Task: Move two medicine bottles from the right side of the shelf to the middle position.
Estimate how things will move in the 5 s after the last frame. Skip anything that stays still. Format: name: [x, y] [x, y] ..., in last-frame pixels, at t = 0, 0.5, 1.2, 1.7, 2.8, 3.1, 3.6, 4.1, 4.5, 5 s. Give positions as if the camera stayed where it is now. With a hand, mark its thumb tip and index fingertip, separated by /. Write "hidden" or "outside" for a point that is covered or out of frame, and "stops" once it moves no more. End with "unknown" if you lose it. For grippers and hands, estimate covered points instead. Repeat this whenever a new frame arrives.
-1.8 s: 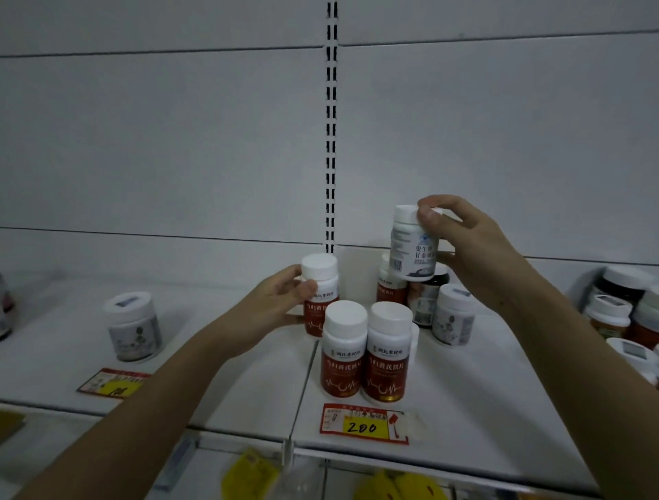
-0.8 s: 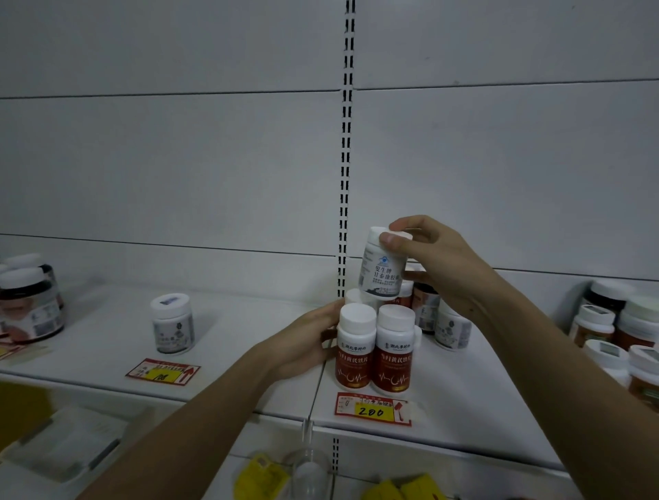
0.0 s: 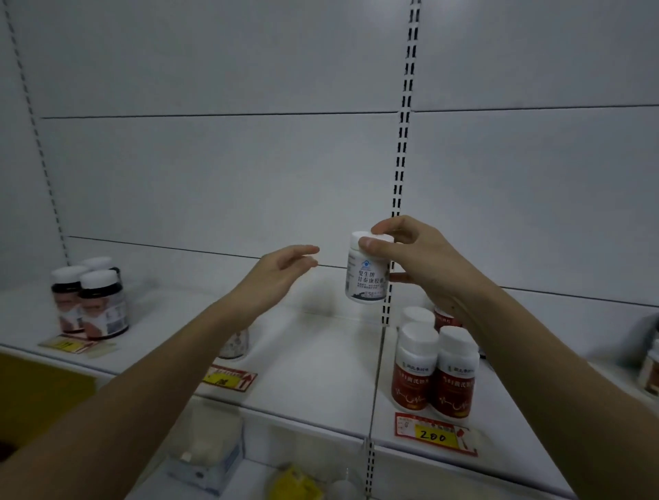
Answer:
white bottle with grey-blue label: [369, 267] [270, 317] [251, 339] [255, 330] stops
white bottle with red label: [445, 318] [445, 318] [445, 318] [445, 318] [444, 314] [444, 314] [443, 232] [439, 203] [436, 231] [446, 265]
white bottle with grey-blue label: [507, 342] [507, 342] [507, 342] [507, 342] [507, 342] [514, 343] [525, 262] [516, 217] [507, 259] [488, 351]
left hand: [310, 258]/[321, 248] [190, 324]/[199, 322] [200, 341]/[208, 325] [205, 274]/[212, 261] [455, 301]/[449, 284] [458, 303]/[447, 286] [455, 207]/[446, 198] [464, 155]/[447, 162] [455, 198]/[445, 188] [463, 239]/[455, 226]
right hand: [365, 240]/[370, 232] [257, 293]/[270, 286] [242, 337]/[252, 315] [270, 278]/[282, 264] [501, 308]/[509, 305] [500, 339]/[511, 319] [532, 243]/[517, 239] [541, 185]/[489, 197] [496, 237]/[481, 236] [485, 334]/[482, 319]

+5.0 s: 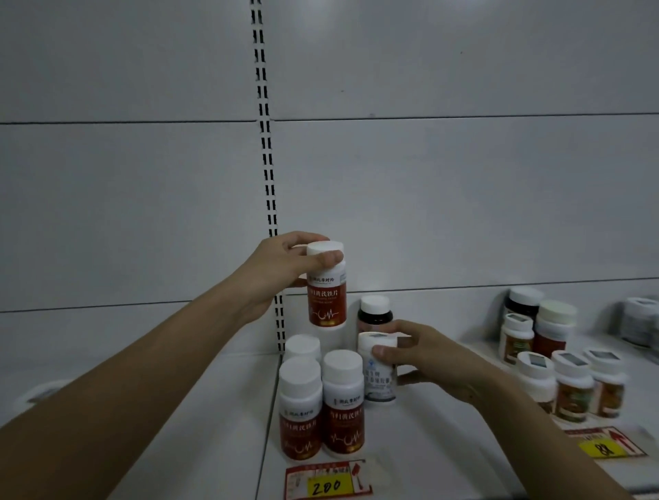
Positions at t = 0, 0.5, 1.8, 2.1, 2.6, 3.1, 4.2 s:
white bottle with red label: [326, 285] [343, 325] [348, 344] stops
white bottle with grey-blue label: [378, 367] [388, 336] [377, 280] [300, 267] [128, 321] [60, 391] [79, 372]
left hand: [335, 257]/[329, 242] [357, 306]/[350, 290] [321, 290]/[313, 282] [230, 291]/[228, 283] [5, 373]/[20, 371] [6, 431]/[28, 406] [187, 293]/[196, 283]
right hand: [373, 350]/[370, 332] [391, 323]/[390, 307] [386, 264]/[379, 252] [306, 249]/[300, 235] [108, 308]/[129, 286] [31, 381]/[55, 365] [196, 240]/[193, 242]

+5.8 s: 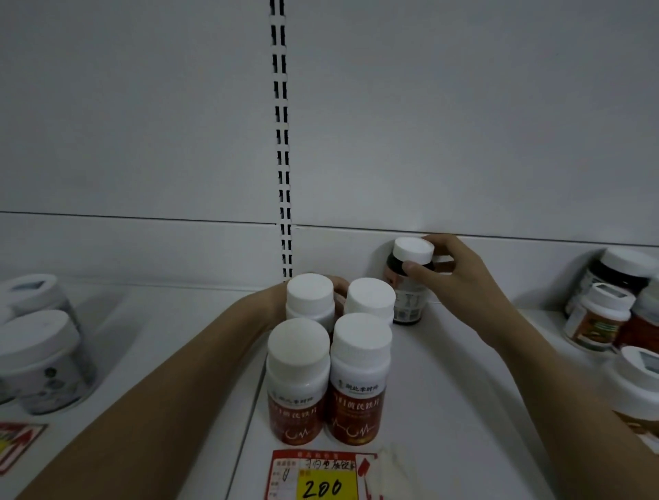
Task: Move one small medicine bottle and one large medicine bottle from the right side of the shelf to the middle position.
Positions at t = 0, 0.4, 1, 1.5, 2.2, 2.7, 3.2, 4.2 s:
small white bottle with yellow label: hidden [334, 268] [330, 195] [378, 140] [20, 233] [389, 467] hidden outside
dark bottle with pink label: [409, 280] [412, 279] [466, 238] [504, 173] [239, 264] hidden hidden outside
right hand: [409, 261]/[417, 241] [410, 259]/[423, 238] [480, 188]/[451, 202] [522, 64]/[476, 107] [227, 50]/[232, 137] unknown

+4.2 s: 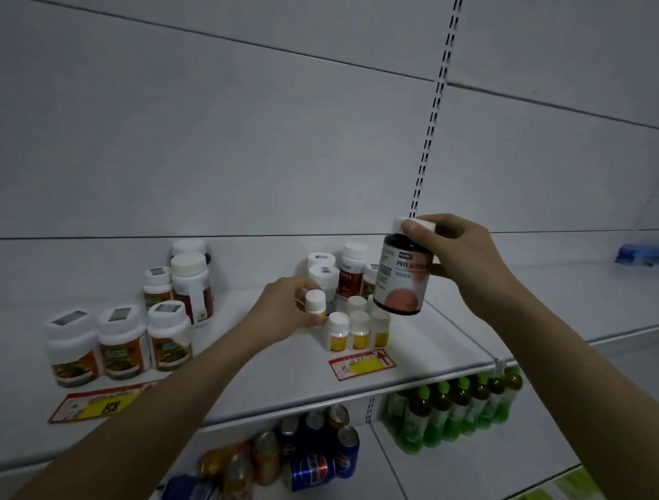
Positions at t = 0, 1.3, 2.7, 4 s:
small white bottle with yellow label: [315, 307] [387, 306] hidden hidden
dark bottle with pink label: [405, 266] [342, 264] hidden hidden
left hand: [325, 323]/[322, 297] [302, 272]/[281, 255] unknown
right hand: [406, 222]/[408, 223] [342, 205]/[322, 209] unknown

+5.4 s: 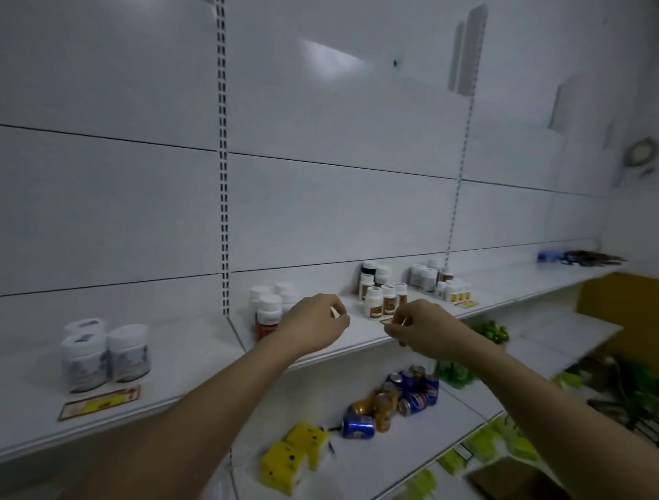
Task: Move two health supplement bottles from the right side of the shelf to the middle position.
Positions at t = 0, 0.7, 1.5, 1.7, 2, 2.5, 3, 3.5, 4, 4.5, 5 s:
white bottle with orange-green label: [367, 287] [367, 287] [366, 286] [362, 288] [362, 268] [368, 273] [366, 274] [367, 274] [366, 275] [352, 296] [355, 294]
red-label bottle with cream cap: [383, 276] [383, 276] [394, 272] [394, 273] [406, 267] [400, 269] [406, 267] [407, 267] [405, 269] [402, 270] [405, 265]
left hand: [350, 314]/[348, 316] [372, 270]/[371, 270] [377, 284]/[369, 279] [373, 289]/[367, 281] [374, 267]/[367, 259] [377, 271]/[373, 263] [375, 270]/[371, 265] [376, 271]/[369, 261] [376, 272]/[369, 262] [360, 300]/[359, 289] [361, 303]/[361, 286]
right hand: [383, 325]/[390, 333] [407, 279]/[408, 284] [389, 273]/[382, 268] [386, 274]/[382, 268] [396, 259]/[394, 258] [395, 259]/[385, 261] [397, 253]/[389, 257] [400, 255]/[389, 256] [399, 255]/[392, 258] [397, 259]/[389, 258] [399, 256]/[390, 253]

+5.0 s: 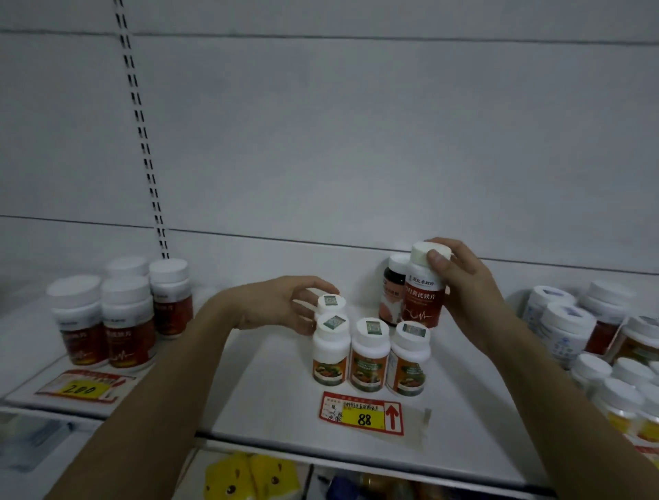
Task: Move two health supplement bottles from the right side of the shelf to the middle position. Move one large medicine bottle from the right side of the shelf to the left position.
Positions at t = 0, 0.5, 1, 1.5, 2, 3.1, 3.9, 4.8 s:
red-label bottle with cream cap: [425, 285] [281, 221] [101, 184] [119, 232] [129, 252] hidden [170, 250] hidden
dark bottle with pink label: [394, 288] [394, 288] [394, 288] [394, 288] [394, 288] [394, 288] [403, 289] [400, 190]
left hand: [309, 335]/[336, 300] [172, 206]/[178, 188] [55, 246]/[72, 238] [115, 301]/[135, 288] [113, 302]/[135, 288] [299, 199]/[301, 198] [420, 277]/[403, 255] [412, 206]/[390, 181]
right hand: [430, 257]/[422, 246] [280, 176]/[285, 176] [126, 149]/[153, 150] [134, 208]/[162, 213] [139, 255]/[162, 255] [379, 184]/[386, 199] [434, 329]/[438, 316] [411, 211]/[404, 201]

